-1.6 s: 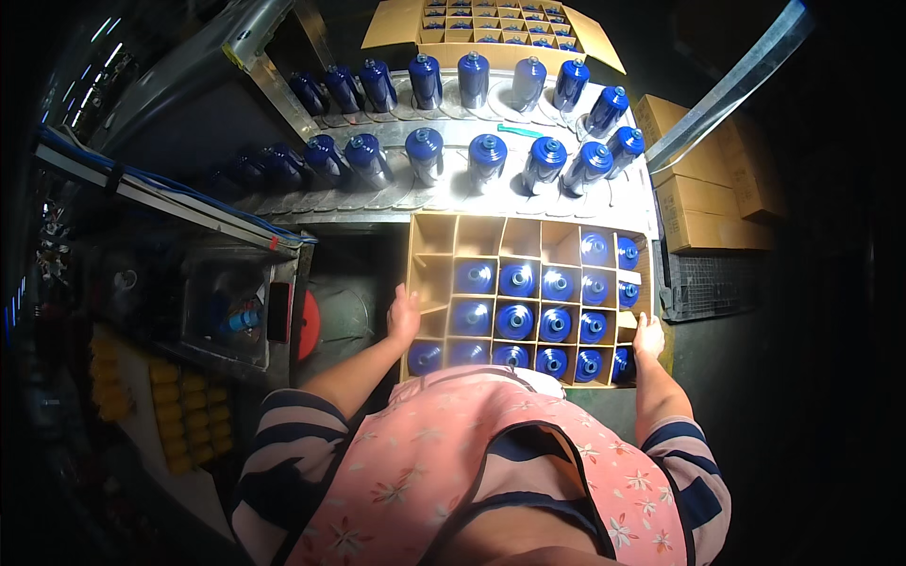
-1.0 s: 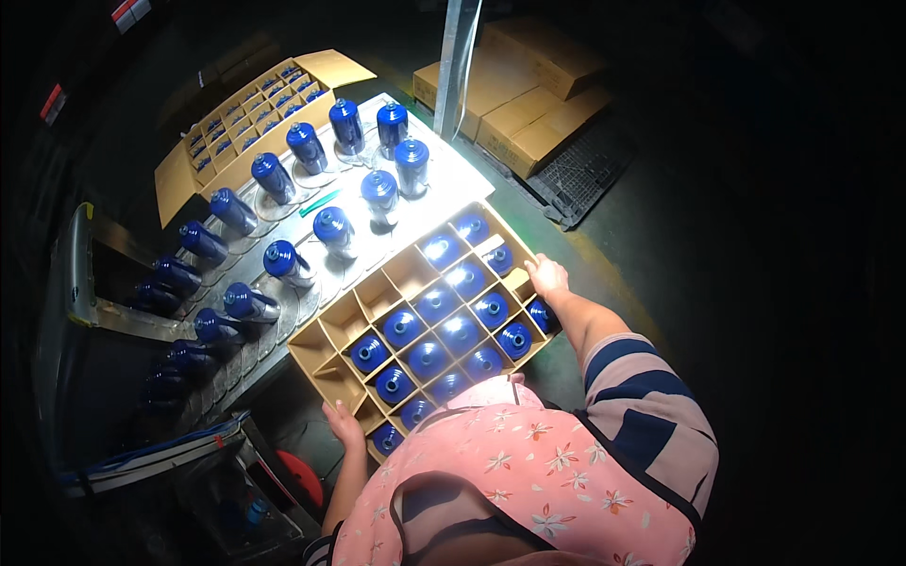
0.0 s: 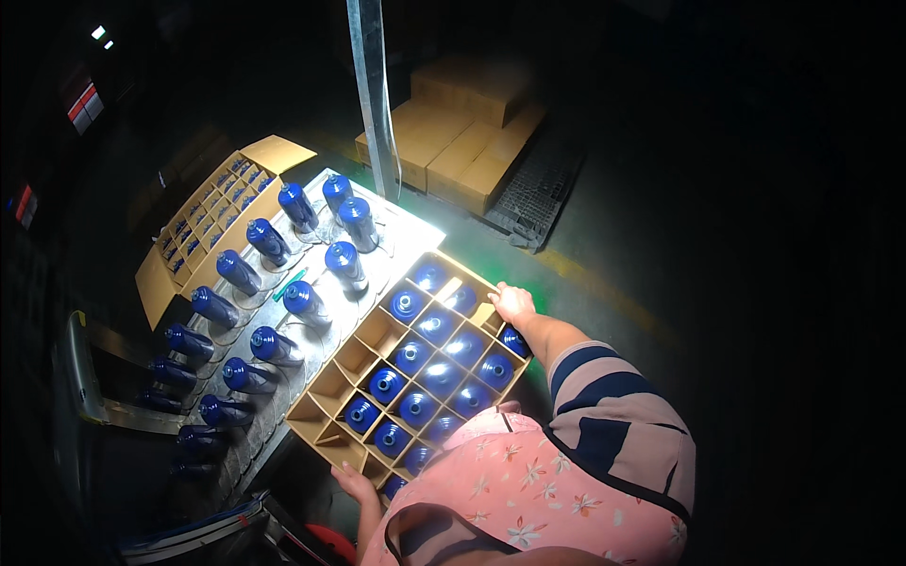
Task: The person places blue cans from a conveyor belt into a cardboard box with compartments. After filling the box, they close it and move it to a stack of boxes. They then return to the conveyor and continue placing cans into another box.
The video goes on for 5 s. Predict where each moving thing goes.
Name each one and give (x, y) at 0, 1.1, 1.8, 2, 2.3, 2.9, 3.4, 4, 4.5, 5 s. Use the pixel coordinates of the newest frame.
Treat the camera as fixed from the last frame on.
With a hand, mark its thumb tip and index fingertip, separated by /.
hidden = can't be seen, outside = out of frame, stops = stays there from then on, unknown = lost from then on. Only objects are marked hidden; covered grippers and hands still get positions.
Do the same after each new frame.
cardboard box with dividers: (413, 371) (416, 376) (422, 383) (419, 381) (428, 388) stops
blue bottle: (361, 415) (361, 415) (361, 415) (361, 415) (361, 415) (361, 415) (361, 415) (368, 422) (258, 370) (251, 330)
left hand: (343, 463)/(336, 461) (350, 459)/(341, 456) (361, 478)/(350, 476) (354, 473)/(344, 471) (305, 461)/(294, 455) (275, 327)/(256, 319) (309, 317)/(296, 304) (380, 422)/(368, 408) (256, 360)/(243, 350) (253, 347)/(233, 340)
right hand: (491, 295)/(500, 290) (502, 290)/(511, 281) (504, 299)/(509, 292) (498, 302)/(502, 298) (508, 293)/(515, 292) stops

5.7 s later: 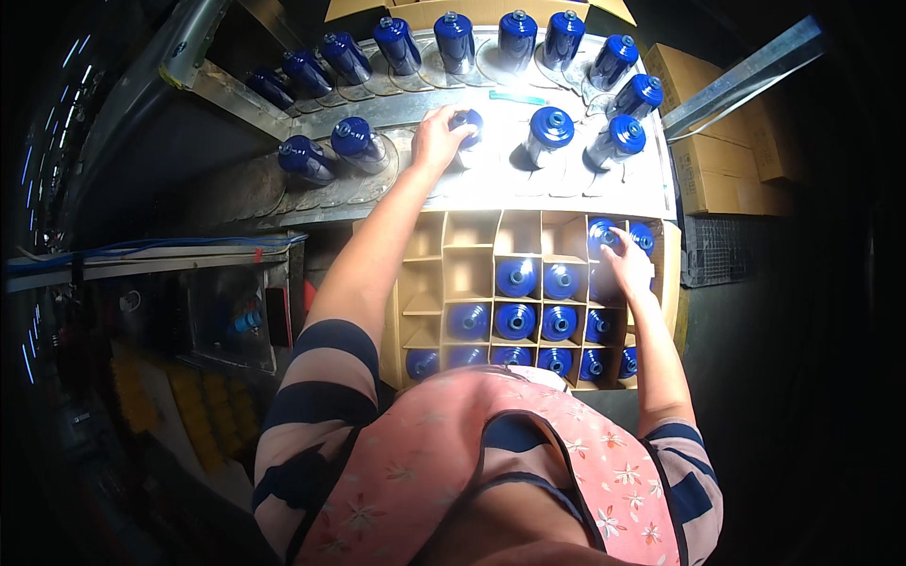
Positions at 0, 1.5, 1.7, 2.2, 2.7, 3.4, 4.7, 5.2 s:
blue bottle: (604, 238) (607, 243) (602, 251) (397, 202) (285, 159) (626, 144) stops
blue bottle: (469, 320) (469, 320) (469, 320) (469, 320) (469, 320) (469, 320) (373, 166) (436, 138)
left hand: (470, 129)/(460, 109) (392, 232)/(369, 217) (427, 279)/(398, 261) (410, 262)/(404, 248) (428, 259)/(421, 253) (436, 270)/(433, 248) (375, 135)/(365, 119) (434, 128)/(427, 110)
right hand: (603, 246)/(615, 225) (606, 241)/(618, 227) (602, 242)/(611, 231) (502, 165)/(503, 134) (321, 148)/(327, 133) (601, 277)/(609, 262) (604, 276)/(615, 269) (595, 275)/(608, 268)

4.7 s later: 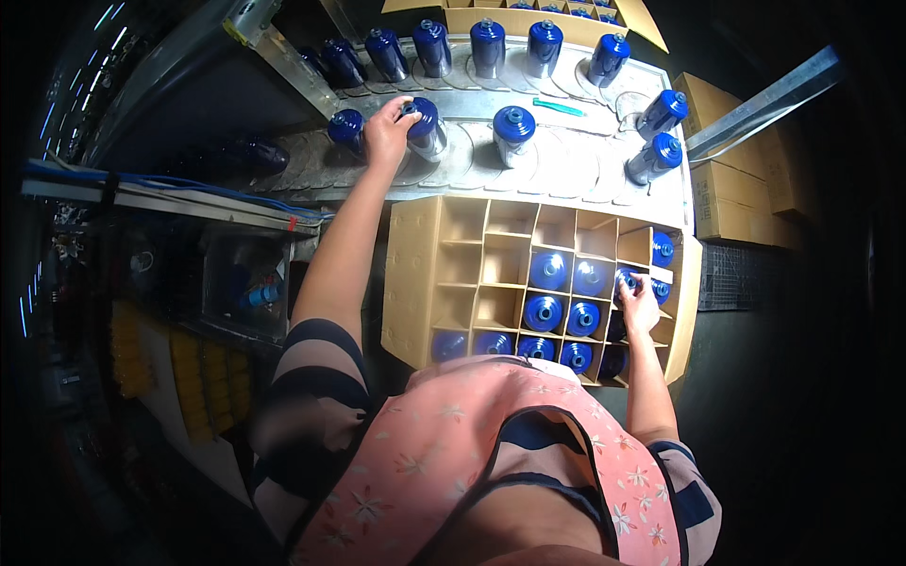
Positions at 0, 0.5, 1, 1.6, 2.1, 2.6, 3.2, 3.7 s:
blue bottle: (423, 129) (486, 112) (631, 134) stops
blue bottle: (627, 284) (621, 279) (621, 268) (624, 269) (678, 192) (554, 121) (576, 141) (576, 141)
blue bottle: (548, 269) (548, 269) (548, 269) (548, 269) (548, 269) (548, 269) (525, 258) (533, 255)
left hand: (419, 115)/(412, 100) (474, 120)/(469, 103) (464, 113)/(460, 85) (411, 115)/(404, 102) (427, 203)/(409, 181) (439, 263)/(415, 235) (432, 252)/(413, 224) (439, 252)/(418, 226)
right hand: (622, 285)/(632, 279) (613, 283)/(626, 277) (611, 278)/(622, 274) (614, 278)/(625, 273) (672, 221)/(681, 212) (542, 120)/(555, 115) (520, 264)/(533, 237) (530, 251)/(537, 242)

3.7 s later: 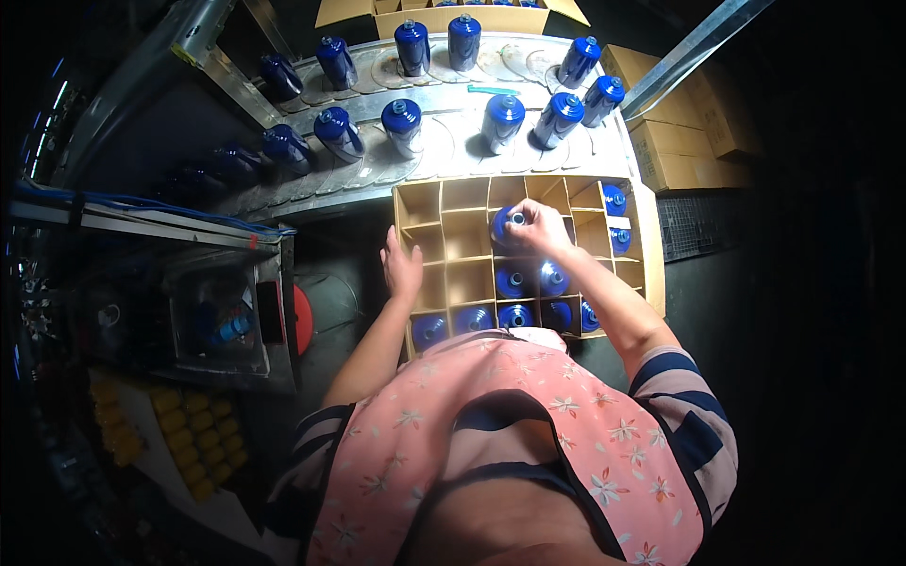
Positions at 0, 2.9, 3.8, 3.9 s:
cardboard box with dividers: (521, 262) (513, 264) (487, 262) (486, 260)
left hand: (416, 247)/(390, 227) (280, 131)/(266, 125) (389, 109)/(384, 95) (395, 106)/(390, 91)
right hand: (508, 225)/(512, 215) (626, 217)/(635, 214) (619, 211)/(616, 217) (617, 210)/(613, 215)

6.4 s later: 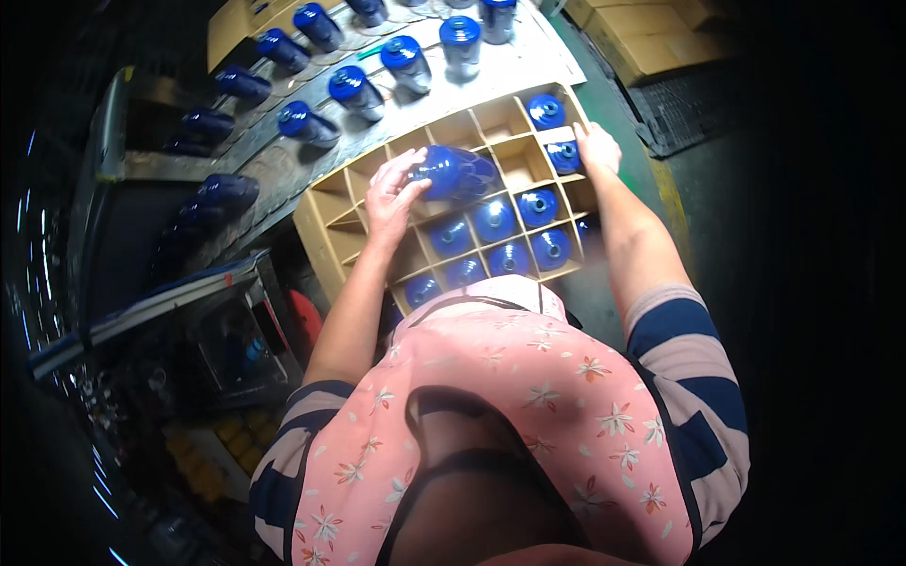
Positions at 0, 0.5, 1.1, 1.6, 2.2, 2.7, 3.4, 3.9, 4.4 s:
cardboard box with dividers: (453, 205) (466, 216) (479, 217) (478, 217) (477, 219) (472, 222) (456, 221) stops
blue bottle: (453, 173) (243, 181) (205, 161) (205, 161) (205, 161) (205, 161) hidden hidden hidden
blue bottle: (387, 314) (387, 314) (387, 314) (387, 314) (387, 314) (387, 314) (387, 314) (387, 314) (379, 332)
blue bottle: (545, 112) (545, 112) (545, 112) (545, 112) (545, 112) (545, 112) (545, 112) (545, 112) (552, 130)
left hand: (425, 185)/(422, 159) (252, 162)/(240, 153) (234, 152)/(216, 147) (218, 183)/(208, 183) (209, 197)/(196, 195) (229, 187)/(219, 182) (201, 253)/(195, 251) (393, 236)/(396, 224) (393, 338)/(393, 322)
right hand: (575, 125)/(588, 132) (593, 129)/(609, 133) (609, 127)/(624, 131) (603, 128)/(623, 132) (608, 140)/(630, 142) (603, 140)/(621, 143) (620, 144)/(621, 134) (564, 125)/(576, 103) (556, 130)/(569, 117)

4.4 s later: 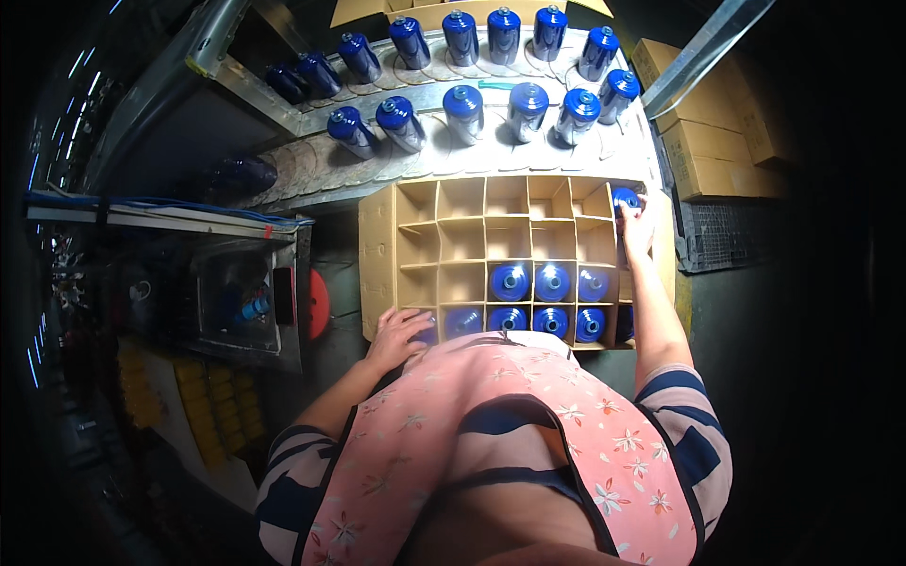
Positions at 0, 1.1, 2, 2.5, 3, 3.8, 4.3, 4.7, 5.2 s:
cardboard box with dividers: (517, 262) (517, 262) (504, 240) (494, 245) (466, 213) stops
blue bottle: (422, 330) (322, 142) (457, 99) stops
blue bottle: (626, 202) (604, 205) (451, 116) (445, 111) (497, 98) stops
blue bottle: (510, 282) (510, 282) (510, 282) (510, 282) (510, 282) (485, 221) (356, 136) (398, 126) (446, 124)
left hand: (422, 343)/(428, 327) (317, 134)/(309, 126) (419, 220)/(399, 200) (410, 227)/(398, 208) (411, 205)/(407, 182) (486, 223)/(489, 207) (345, 126)/(337, 117) (394, 115)/(385, 104) (451, 117)/(447, 102)
right hand: (623, 205)/(636, 198) (613, 208)/(621, 202) (498, 115)/(501, 101) (455, 104)/(468, 92) (589, 218)/(595, 210) (601, 212)/(613, 203) (617, 228)/(627, 219) (625, 239)/(633, 230) (635, 239)/(644, 233)

